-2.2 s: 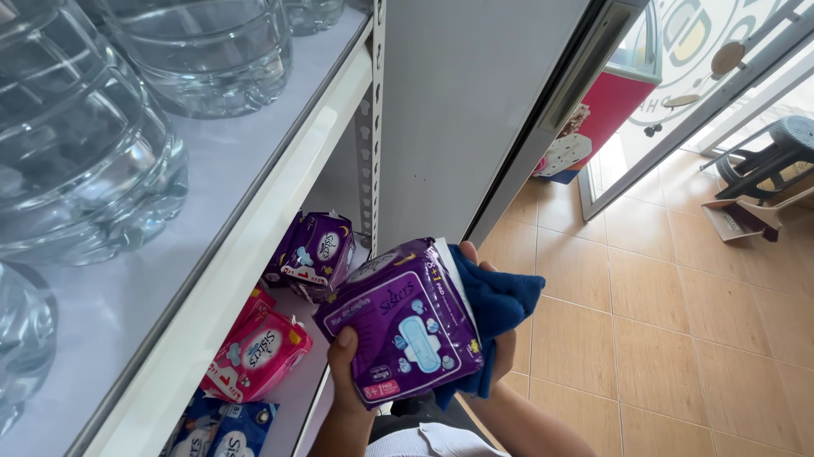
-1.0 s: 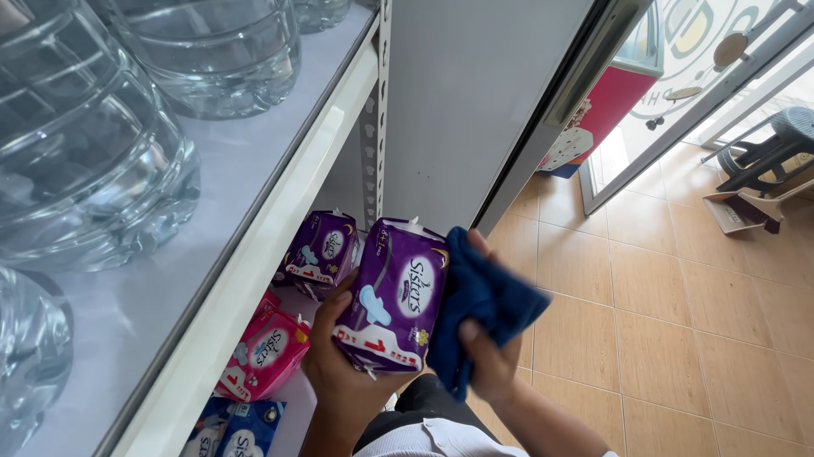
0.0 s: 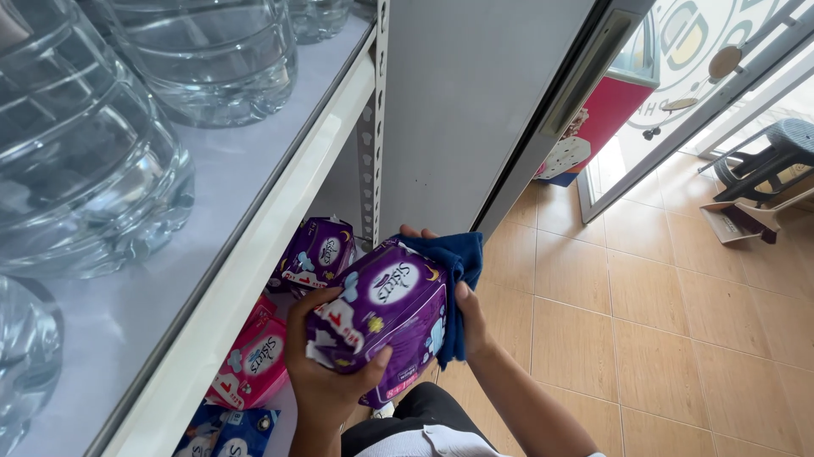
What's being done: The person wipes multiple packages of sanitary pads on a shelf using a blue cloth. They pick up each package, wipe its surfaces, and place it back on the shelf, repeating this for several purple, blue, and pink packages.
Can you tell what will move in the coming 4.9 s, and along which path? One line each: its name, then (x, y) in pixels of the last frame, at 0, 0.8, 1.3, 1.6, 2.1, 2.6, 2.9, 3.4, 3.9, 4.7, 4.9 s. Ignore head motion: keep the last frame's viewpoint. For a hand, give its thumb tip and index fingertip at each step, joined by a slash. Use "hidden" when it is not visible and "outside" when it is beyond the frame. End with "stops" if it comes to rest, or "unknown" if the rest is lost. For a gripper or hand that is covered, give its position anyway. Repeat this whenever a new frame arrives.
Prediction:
blue cloth: (455, 273) (434, 358) (436, 327) (469, 301) (478, 281) (430, 332) (388, 324) (437, 266) (427, 268) (381, 260) (386, 274)
purple sanitary pad pack: (379, 317) (367, 297) (368, 311) (382, 331) (401, 296) (380, 274) (403, 273) (383, 284) (384, 298) (424, 320) (414, 315)
left hand: (387, 346)/(336, 290) (358, 366)/(326, 274) (358, 355)/(327, 294) (329, 354)/(327, 337) (349, 298)/(336, 246) (397, 303)/(343, 252) (395, 322)/(366, 274) (400, 321)/(362, 270) (399, 329)/(354, 268) (385, 314)/(372, 253) (375, 307)/(371, 250)
right hand: (466, 284)/(427, 242) (417, 383)/(442, 294) (424, 343)/(430, 275) (471, 298)/(428, 276) (466, 283)/(450, 238) (423, 341)/(415, 286) (389, 344)/(375, 288) (435, 286)/(428, 241) (423, 284)/(412, 256) (445, 309)/(423, 295) (430, 317)/(410, 311)

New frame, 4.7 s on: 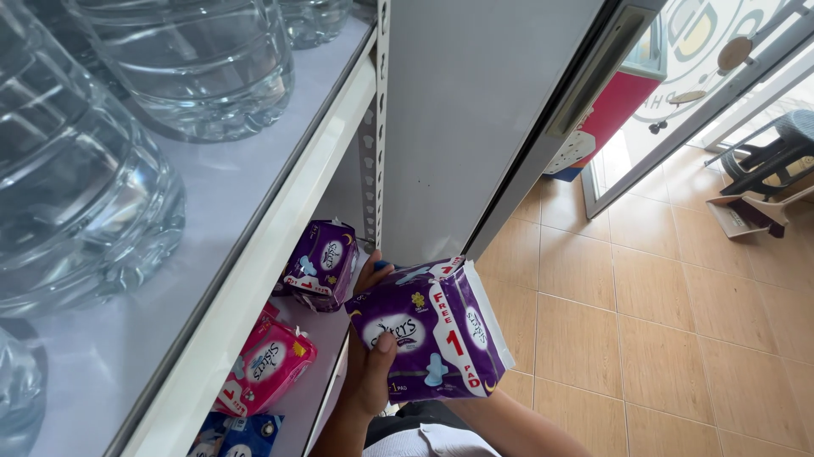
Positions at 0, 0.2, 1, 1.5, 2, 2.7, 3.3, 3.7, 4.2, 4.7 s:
blue cloth: (382, 267) (387, 281) (417, 360) (467, 282) (416, 314) (431, 304) (449, 335) (372, 317) (345, 313) (353, 326)
purple sanitary pad pack: (426, 330) (416, 324) (393, 277) (372, 273) (409, 301) (365, 290) (364, 280) (340, 276) (312, 272) (314, 261)
purple sanitary pad pack: (320, 263) (320, 263) (320, 263) (320, 263) (320, 263) (320, 263) (320, 263) (295, 263) (285, 255) (278, 250)
left hand: (386, 329)/(373, 262) (376, 321)/(372, 259) (375, 316)/(327, 278) (388, 314)/(355, 283) (419, 351)/(376, 288) (382, 318)/(330, 306) (386, 316)/(349, 301) (359, 320)/(319, 288) (308, 310)/(263, 285) (238, 311)/(216, 302)
right hand: (447, 317)/(424, 302) (432, 324)/(411, 318) (428, 314)/(400, 312) (491, 261)/(455, 256) (425, 335)/(405, 294) (445, 294)/(437, 271) (381, 333)/(379, 273) (362, 324)/(356, 274) (336, 322)/(325, 267) (335, 330)/(316, 283)

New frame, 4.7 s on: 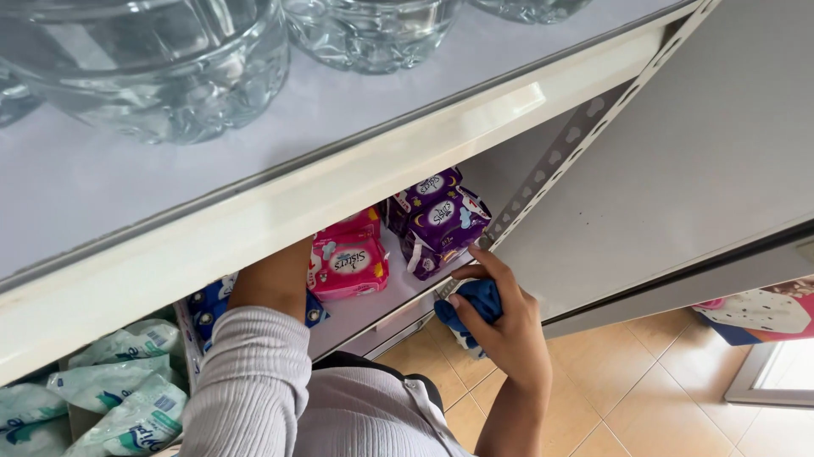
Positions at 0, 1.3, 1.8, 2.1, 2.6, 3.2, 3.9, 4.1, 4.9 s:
blue cloth: (471, 308) (545, 366) (531, 369) (541, 344) (552, 378) (576, 323) (511, 367) (556, 296) (540, 329)
blue sanitary pad pack: hidden (562, 309) (549, 318) (484, 327) (500, 299) (491, 327) (494, 304) (496, 321) (475, 390)
left hand: (384, 219)/(374, 199) (532, 371)/(520, 272) (506, 380)/(503, 283) (495, 382)/(479, 261) (498, 336)/(460, 254) (481, 376)/(445, 310) (464, 291)/(431, 255) (489, 368)/(446, 289) (435, 402)/(431, 343)
right hand: (452, 298)/(472, 248) (496, 370)/(561, 338) (510, 370)/(580, 350) (529, 359)/(549, 314) (527, 416)/(575, 368) (583, 362)/(590, 292) (562, 319)/(539, 277) (560, 328)/(533, 271) (564, 353)/(511, 283)

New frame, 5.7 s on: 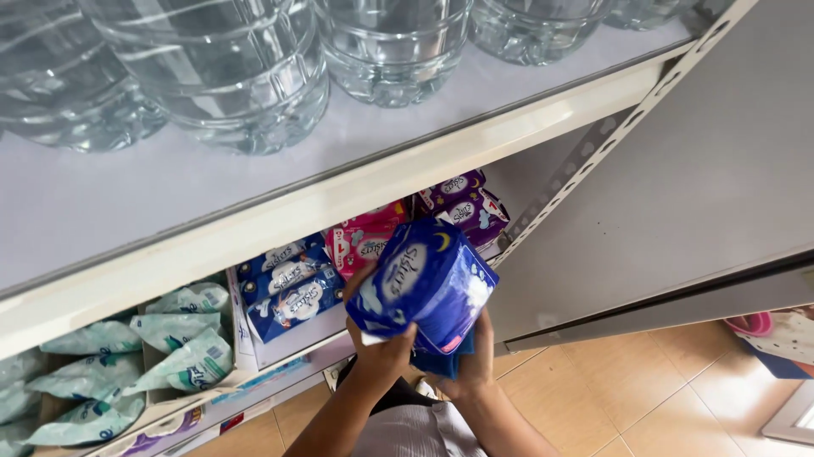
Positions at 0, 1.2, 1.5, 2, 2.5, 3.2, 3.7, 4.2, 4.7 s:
blue cloth: (445, 358) (572, 312) (556, 305) (566, 311) (568, 312) (568, 317) (562, 318) (582, 317) (460, 295)
blue sanitary pad pack: (422, 286) (447, 316) (466, 299) (472, 306) (468, 307) (469, 310) (465, 310) (466, 302) (455, 290)
left hand: (417, 319)/(370, 267) (387, 312)/(408, 273) (424, 291)/(412, 233) (449, 310)/(415, 226) (440, 314)/(410, 227) (444, 313)/(419, 230) (442, 309)/(421, 229) (447, 306)/(422, 230) (468, 331)/(434, 249)
right hand: (474, 292)/(433, 281) (550, 344)/(607, 287) (548, 335)/(556, 264) (551, 337)/(562, 272) (553, 340)/(559, 270) (554, 344)/(554, 280) (547, 342)/(548, 280) (576, 337)/(605, 290) (462, 318)/(456, 278)

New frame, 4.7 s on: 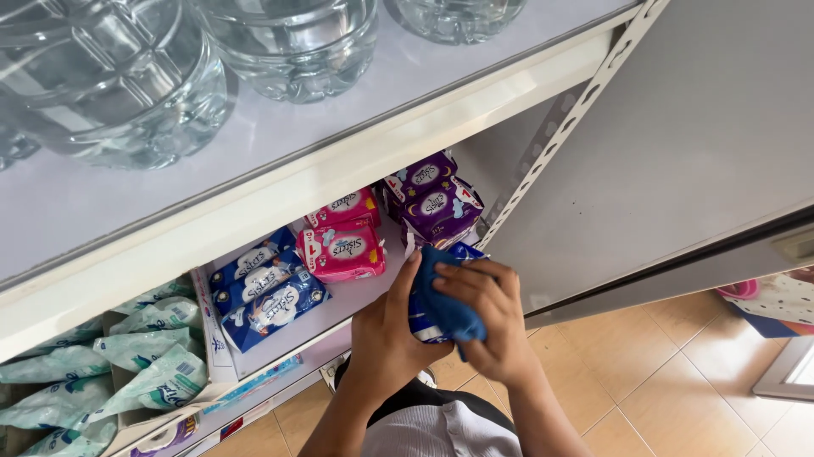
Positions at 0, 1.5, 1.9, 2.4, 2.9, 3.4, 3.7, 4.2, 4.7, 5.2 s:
blue cloth: (445, 297) (591, 312) (521, 345) (595, 315) (578, 312) (497, 303) (493, 313) (509, 305) (476, 289) (470, 281)
blue sanitary pad pack: (440, 292) (513, 325) (491, 279) (498, 315) (494, 315) (445, 286) (436, 275) (461, 265) (453, 251) (452, 240)
left hand: (458, 332)/(414, 253) (492, 303)/(474, 252) (507, 335)/(474, 262) (509, 357)/(482, 294) (460, 285)/(457, 253) (411, 283)/(440, 274) (437, 288)/(394, 254) (475, 291)/(435, 259) (448, 291)/(429, 251) (445, 277)/(430, 240)
right hand: (449, 320)/(440, 280) (603, 330)/(569, 283) (491, 381)/(528, 333) (598, 323)/(600, 280) (576, 329)/(539, 305) (501, 302)/(463, 288) (515, 293)/(484, 280) (503, 304)/(533, 272) (465, 284)/(483, 248) (453, 277)/(475, 247)

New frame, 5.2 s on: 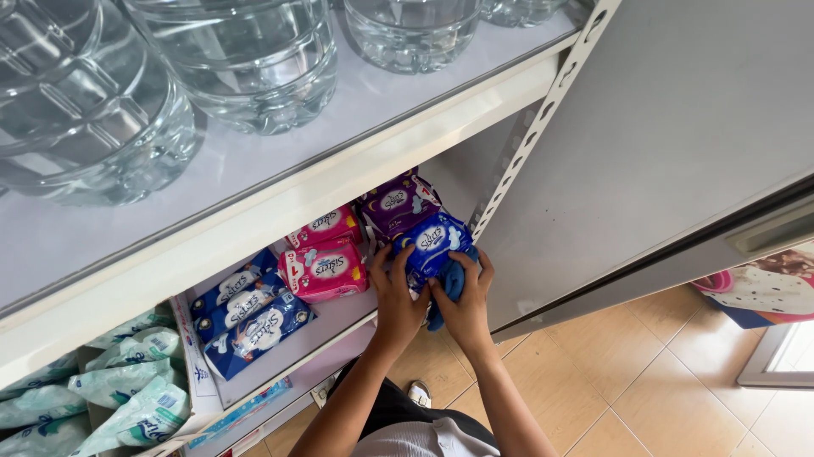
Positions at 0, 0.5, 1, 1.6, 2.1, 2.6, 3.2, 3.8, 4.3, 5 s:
blue cloth: (450, 284) (433, 265) (420, 268) (428, 279) (379, 290) (410, 275) (517, 343) (702, 386) (640, 331) (687, 404)
purple sanitary pad pack: (401, 204) (387, 197) (340, 215) stops
blue sanitary pad pack: (432, 245) (421, 222) (417, 218) stops
pink sanitary pad pack: (324, 270) (324, 270) (322, 273) (356, 278) (355, 292) (366, 290) (521, 282) (610, 343) (570, 358) (641, 344)
left hand: (427, 282)/(409, 246) (418, 278)/(399, 228) (346, 302)/(295, 259) (366, 308)/(315, 262) (375, 311)/(331, 273) (371, 315)/(338, 277) (510, 325)/(468, 258) (586, 395)/(577, 319) (552, 348)/(538, 282) (599, 404)/(609, 311)
right hand: (433, 282)/(453, 251) (419, 258)/(441, 228) (410, 273)/(419, 227) (419, 271)/(438, 242) (382, 303)/(379, 277) (409, 282)/(403, 251) (472, 365)/(503, 333) (685, 396)/(719, 362) (672, 360)/(631, 314) (639, 410)/(708, 372)

